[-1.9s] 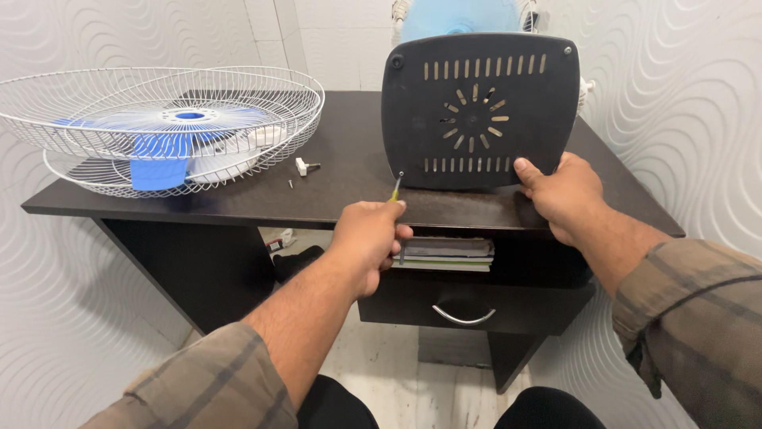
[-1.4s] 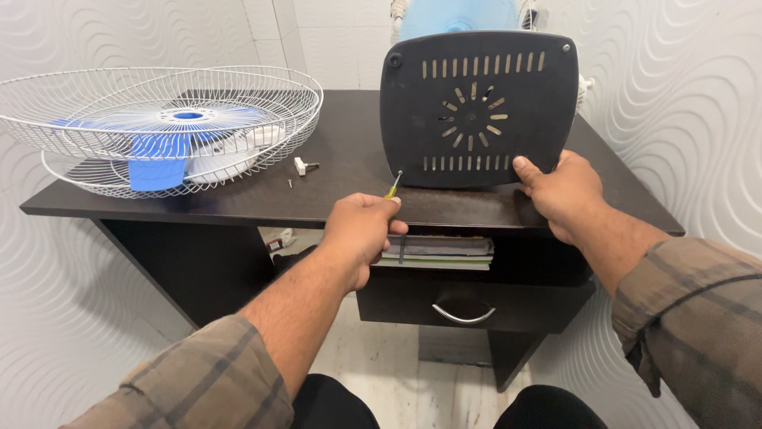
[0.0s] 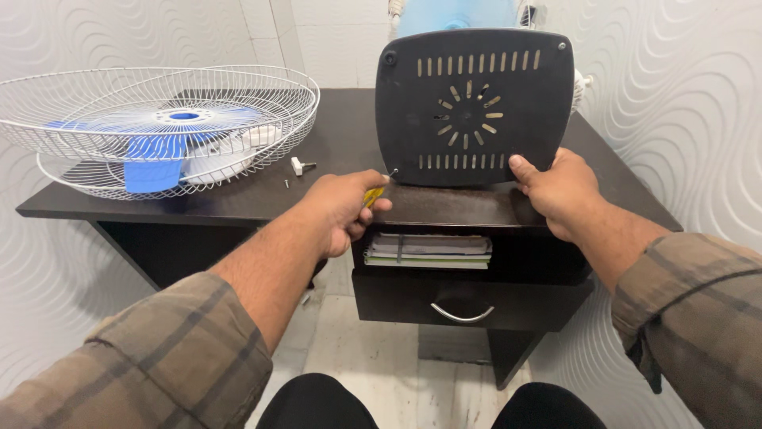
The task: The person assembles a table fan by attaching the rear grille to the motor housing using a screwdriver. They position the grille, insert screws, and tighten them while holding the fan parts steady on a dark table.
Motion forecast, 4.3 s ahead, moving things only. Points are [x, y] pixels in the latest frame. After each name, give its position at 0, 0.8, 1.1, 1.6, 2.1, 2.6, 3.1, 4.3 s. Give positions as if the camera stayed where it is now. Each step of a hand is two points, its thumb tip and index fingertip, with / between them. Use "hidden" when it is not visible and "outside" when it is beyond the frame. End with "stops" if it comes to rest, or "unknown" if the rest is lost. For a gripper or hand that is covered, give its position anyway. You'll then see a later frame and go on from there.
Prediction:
yellow-handled screwdriver: [376, 192] [376, 192] [377, 198] [374, 198] [375, 195] [373, 203] [369, 203] [285, 175]
left hand: [381, 181]/[381, 194] [379, 179]/[384, 190] [375, 181]/[385, 195] [384, 181]/[389, 188] [372, 179]/[387, 191] [378, 183]/[387, 191] [379, 183]/[382, 191] [293, 190]/[276, 191]

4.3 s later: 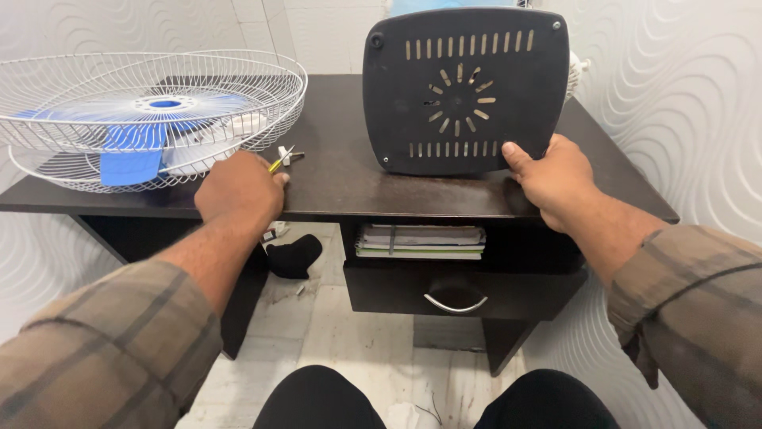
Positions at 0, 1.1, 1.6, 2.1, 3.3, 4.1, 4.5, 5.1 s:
yellow-handled screwdriver: [277, 164] [299, 165] [363, 177] [368, 143] [378, 141] stops
left hand: [286, 179]/[268, 181] [308, 172]/[286, 162] [364, 183]/[362, 180] [391, 166]/[372, 169] [390, 162]/[381, 158] [395, 152]/[379, 163] [390, 157]/[381, 157] [402, 160]/[373, 154]

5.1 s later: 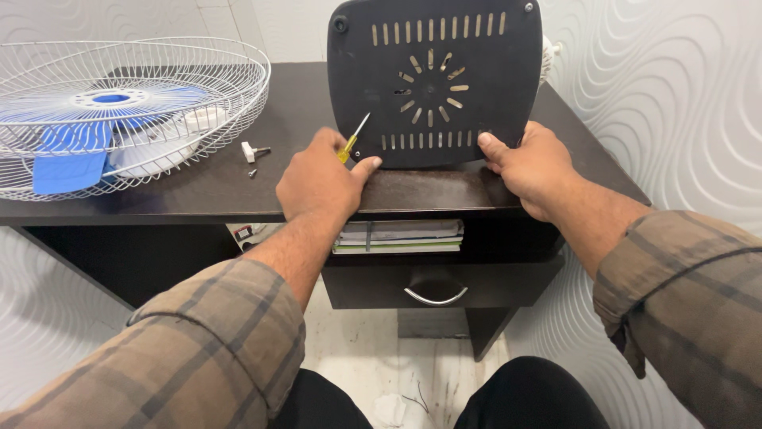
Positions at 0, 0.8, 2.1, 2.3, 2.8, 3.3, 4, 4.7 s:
yellow-handled screwdriver: [351, 142] [352, 142] [243, 159] [237, 163] [237, 165] [234, 163] [231, 164] [315, 128]
small metal screw: [357, 154] hidden hidden hidden [255, 179] [246, 173] stops
left hand: [372, 159]/[342, 154] [355, 149]/[346, 163] [256, 164]/[251, 166] [246, 173]/[238, 173] [249, 180]/[243, 176] [239, 178]/[239, 177] [245, 173]/[218, 163] [335, 143]/[328, 121]
right hand: [479, 136]/[482, 139] [480, 136]/[482, 139] [484, 141]/[487, 146] [484, 141]/[488, 146] [483, 141]/[486, 145] [483, 140]/[485, 146] [489, 143]/[490, 136] [500, 149]/[490, 132]

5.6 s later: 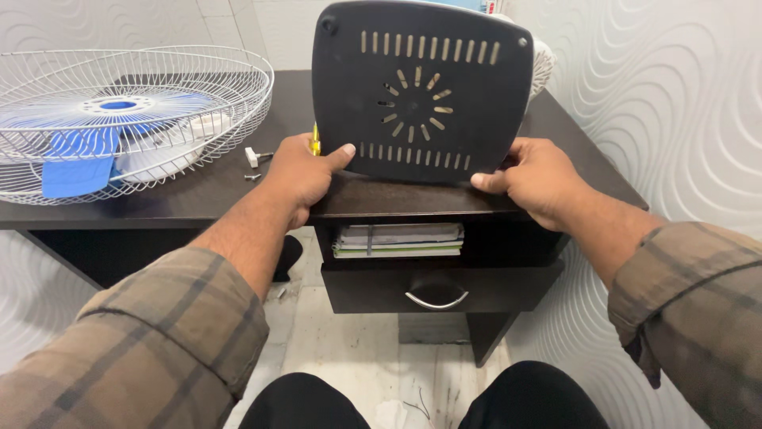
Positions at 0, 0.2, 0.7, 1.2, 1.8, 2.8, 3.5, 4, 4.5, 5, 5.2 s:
table fan body with black vented base: [420, 93] [422, 94] [422, 95] [412, 92] [402, 96] [411, 105] [431, 86] [446, 92] [454, 93] [449, 99] [451, 101]
yellow-handled screwdriver: [316, 138] [306, 130] [296, 129] [287, 127] [278, 124] [308, 115] [323, 141] [317, 126] [316, 109] [311, 69] [317, 64]
left hand: [352, 149]/[350, 147] [343, 140]/[335, 131] [329, 126]/[327, 121] [307, 116]/[313, 143] [277, 96]/[309, 114] [332, 88]/[338, 125] [364, 143]/[359, 153] [359, 133]/[353, 138] [360, 115]/[355, 109] [356, 87]/[352, 72] [364, 83]/[361, 64]
right hand: [475, 181]/[473, 166] [470, 192]/[482, 173] [502, 124]/[490, 126] [510, 123]/[483, 143] [485, 156]/[475, 138] [484, 141]/[475, 134] [463, 131]/[471, 111] [527, 79]/[547, 57] [531, 91]/[547, 78] [507, 147]/[515, 128] [497, 164]/[502, 142]

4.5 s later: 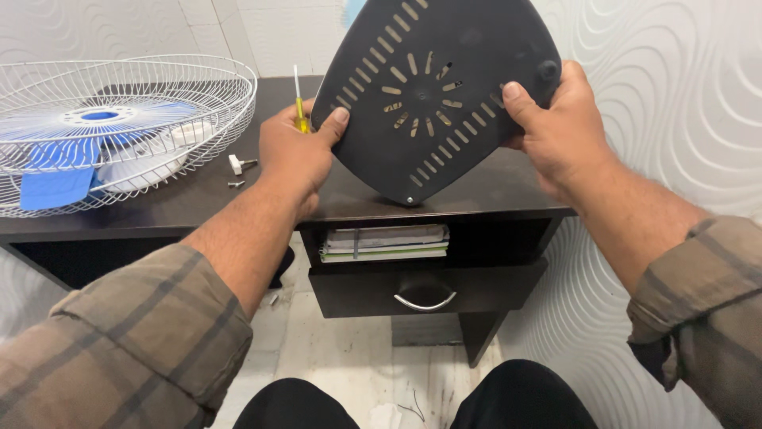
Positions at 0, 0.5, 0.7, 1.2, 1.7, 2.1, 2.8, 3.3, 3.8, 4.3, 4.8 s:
table fan body with black vented base: [435, 88] [429, 94] [432, 96] [429, 97] [421, 92] [420, 100] [420, 91] [425, 93] stops
yellow-handled screwdriver: [300, 107] [293, 68] [299, 63] [305, 77] [315, 120] [314, 124] [314, 134] [318, 144] [339, 177] stops
left hand: [344, 112]/[339, 106] [338, 85]/[333, 70] [345, 80]/[342, 62] [348, 89]/[338, 69] [342, 131]/[324, 91] [341, 133]/[323, 87] [339, 139]/[329, 108] [315, 159]/[308, 161] [341, 188]/[337, 194] [340, 188]/[336, 198] [342, 189]/[333, 202]
right hand: [508, 85]/[523, 72] [488, 141]/[495, 121] [479, 157]/[483, 136] [471, 164]/[495, 136] [469, 169]/[499, 124] [484, 136]/[491, 110] [478, 136]/[479, 132] [481, 142]/[480, 136] [481, 145]/[481, 138] stops

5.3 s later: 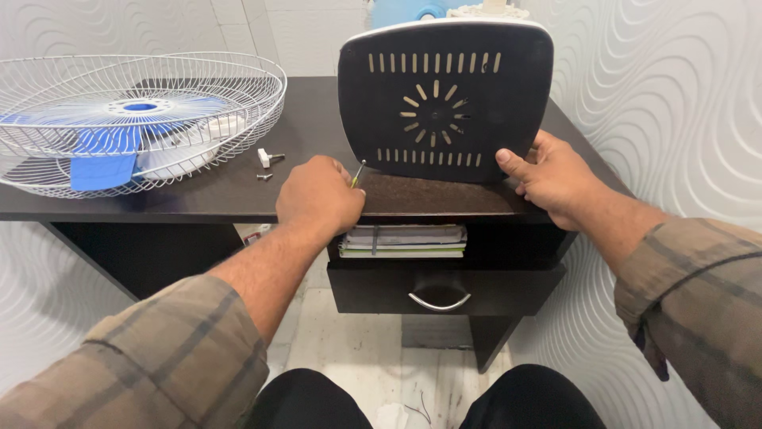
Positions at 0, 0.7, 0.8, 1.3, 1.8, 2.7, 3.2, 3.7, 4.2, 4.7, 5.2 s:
table fan body with black vented base: [443, 101] [447, 101] [444, 101] [447, 101] [444, 100] [444, 101] [445, 100] [446, 100] [453, 102] [469, 101] [467, 101]
yellow-handled screwdriver: [355, 180] [355, 175] [355, 175] [345, 182] [350, 177] [347, 187] [347, 185] [350, 180] [349, 188] [340, 192] [338, 192]
left hand: [358, 194]/[346, 188] [366, 176]/[351, 180] [364, 184]/[352, 186] [344, 171]/[351, 178] [349, 174]/[351, 186] [354, 177]/[352, 188] [353, 176]/[352, 188] [356, 177]/[349, 188] [357, 181]/[353, 190] [351, 179]/[348, 191] [348, 179]/[348, 190]
right hand: [498, 153]/[496, 148] [499, 154]/[496, 145] [498, 154]/[497, 144] [499, 155]/[497, 144] [499, 153]/[497, 142] [499, 153]/[496, 143] [499, 153]/[498, 144] [501, 152]/[499, 144] [508, 153]/[506, 150] [523, 150]/[520, 147] [522, 149]/[519, 147]

